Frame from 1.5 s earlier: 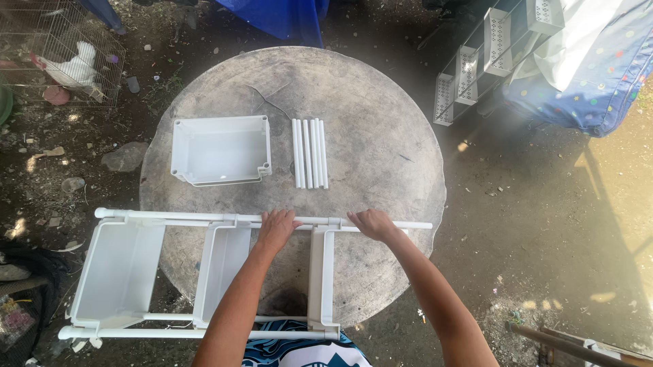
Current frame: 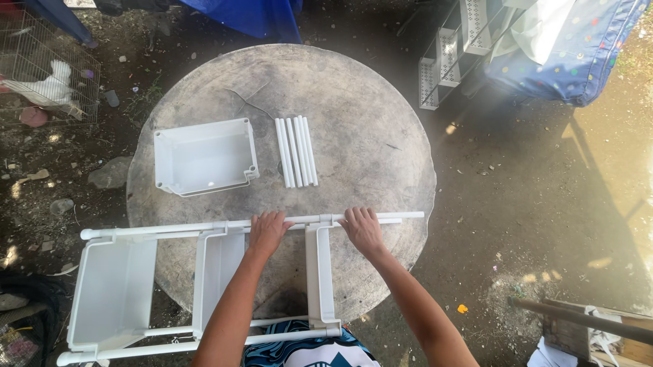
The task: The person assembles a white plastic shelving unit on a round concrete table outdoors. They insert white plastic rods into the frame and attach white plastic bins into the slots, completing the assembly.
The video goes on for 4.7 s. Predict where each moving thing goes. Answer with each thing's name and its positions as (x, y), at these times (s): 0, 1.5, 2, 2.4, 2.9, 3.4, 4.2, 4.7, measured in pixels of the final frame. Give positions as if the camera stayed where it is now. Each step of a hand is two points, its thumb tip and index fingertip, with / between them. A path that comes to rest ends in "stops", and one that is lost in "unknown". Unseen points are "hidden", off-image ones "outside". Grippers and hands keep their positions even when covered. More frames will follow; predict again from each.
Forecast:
white plastic shelving unit: (219, 280) (217, 281) (218, 279) (217, 276) (219, 266) stops
white plastic rod: (379, 216) (379, 214) (378, 203) (371, 199) stops
right hand: (338, 220)/(349, 215) (347, 217)/(353, 223) (347, 208)/(345, 203) (344, 211)/(337, 197) (341, 201)/(343, 203) (344, 218)/(343, 214) (345, 205)/(353, 208) (342, 206)/(348, 196)

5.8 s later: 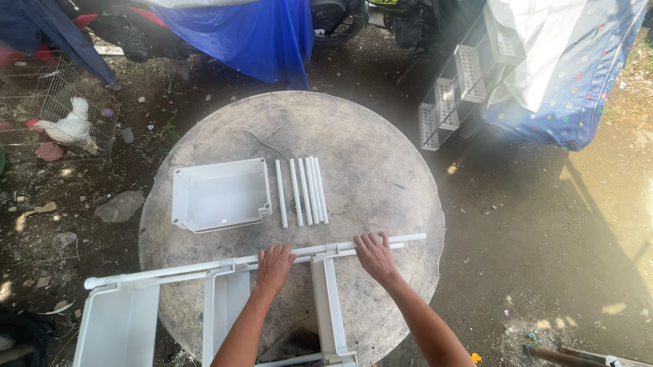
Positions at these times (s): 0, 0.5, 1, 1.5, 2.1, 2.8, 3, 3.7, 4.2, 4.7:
right hand: (355, 245)/(356, 237) (347, 242)/(362, 250) (352, 250)/(360, 249) (346, 243)/(359, 247) (358, 247)/(359, 249) (350, 248)/(361, 251) (352, 259)/(365, 258) (346, 245)/(362, 252) (348, 253)/(358, 249) (356, 249)/(364, 245)

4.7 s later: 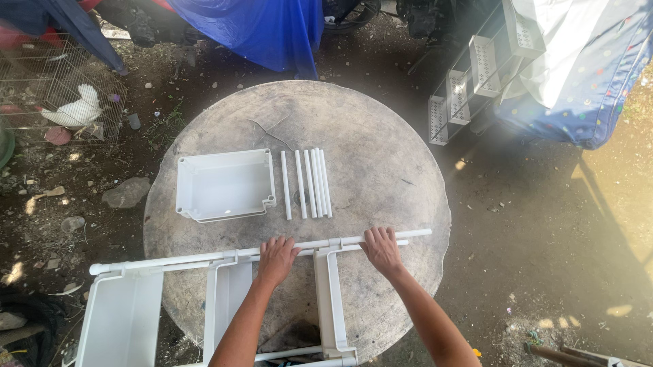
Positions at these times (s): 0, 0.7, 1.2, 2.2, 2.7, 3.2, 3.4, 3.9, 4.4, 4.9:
right hand: (359, 242)/(368, 238) (369, 240)/(372, 228) (374, 237)/(384, 237) (368, 237)/(382, 244) (356, 240)/(358, 233) (352, 243)/(362, 247) (354, 244)/(357, 241) (375, 242)/(375, 234) (373, 242)/(372, 240) (378, 242)/(380, 236)

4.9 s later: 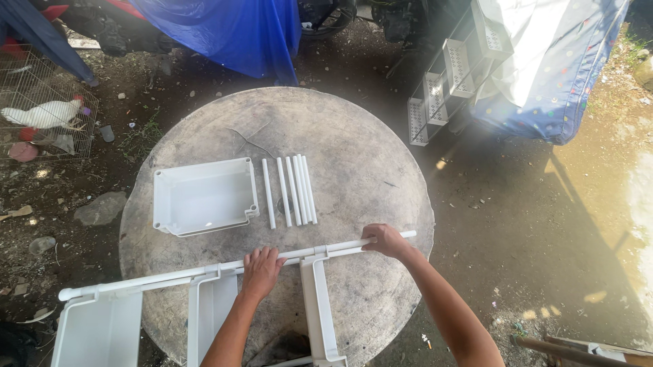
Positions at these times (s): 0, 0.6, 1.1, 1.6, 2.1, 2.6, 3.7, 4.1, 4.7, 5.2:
white plastic shelving unit: (211, 320) (210, 322) (210, 325) (212, 324) (210, 321) (209, 304) (209, 320) (195, 329) (190, 306) (190, 323)
white plastic rod: (371, 241) (373, 243) (373, 243) (376, 239) (346, 180) (317, 164) (310, 192) stops
left hand: (285, 259)/(277, 259) (286, 260)/(277, 261) (285, 261)/(277, 261) (286, 260)/(277, 260) (284, 259)/(276, 260) (285, 258)/(276, 258) (269, 260)/(249, 273) (268, 282)/(231, 296) (272, 335)/(249, 338) (262, 362)/(244, 365)
right hand: (364, 249)/(366, 243) (366, 250)/(367, 241) (368, 245)/(368, 245) (377, 242)/(378, 243) (348, 206)/(348, 194) (319, 185)/(325, 179) (327, 239)/(323, 254) (348, 243)/(340, 230) (333, 288)/(337, 253) (339, 300)/(346, 273)

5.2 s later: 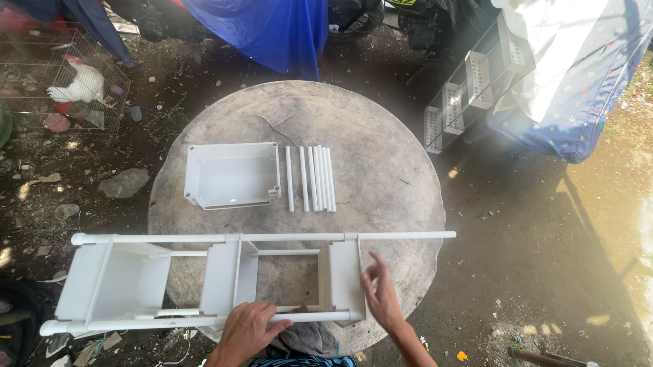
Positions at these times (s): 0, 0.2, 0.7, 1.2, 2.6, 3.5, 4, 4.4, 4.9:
white plastic shelving unit: (225, 279) (225, 279) (236, 273) (233, 274) (234, 275) stops
white plastic rod: (407, 236) (407, 236) (416, 233) (415, 232) (415, 233) (421, 231) (417, 232) stops
left hand: (287, 322)/(269, 324) (279, 280)/(272, 264) (320, 239)/(302, 238) (319, 240)/(300, 239) (320, 240)/(301, 239) (415, 320)/(423, 306) (333, 233)/(320, 219) (313, 237)/(304, 235) (314, 238)/(304, 236)
right hand: (361, 273)/(369, 250) (374, 243)/(378, 226) (376, 237)/(388, 234) (375, 232)/(394, 240) (375, 227)/(392, 242) (384, 231)/(396, 234) (379, 231)/(392, 237) (375, 227)/(389, 242) (379, 240)/(391, 236)

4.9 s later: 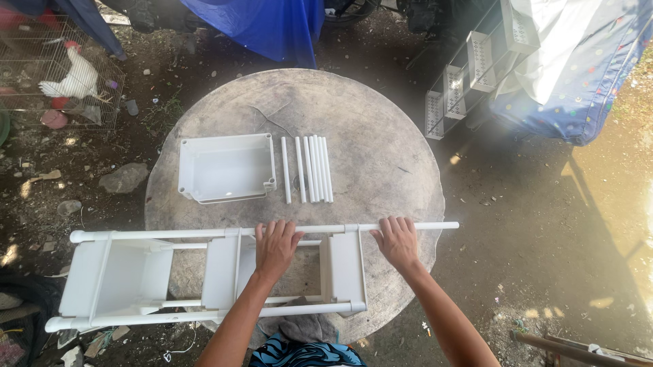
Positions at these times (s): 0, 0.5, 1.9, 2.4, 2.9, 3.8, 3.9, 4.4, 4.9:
right hand: (370, 231)/(383, 227) (370, 227)/(388, 238) (386, 225)/(401, 233) (387, 229)/(401, 232) (384, 223)/(401, 237) (379, 223)/(401, 237) (376, 223)/(398, 236) (367, 229)/(376, 228) (368, 227)/(385, 241)

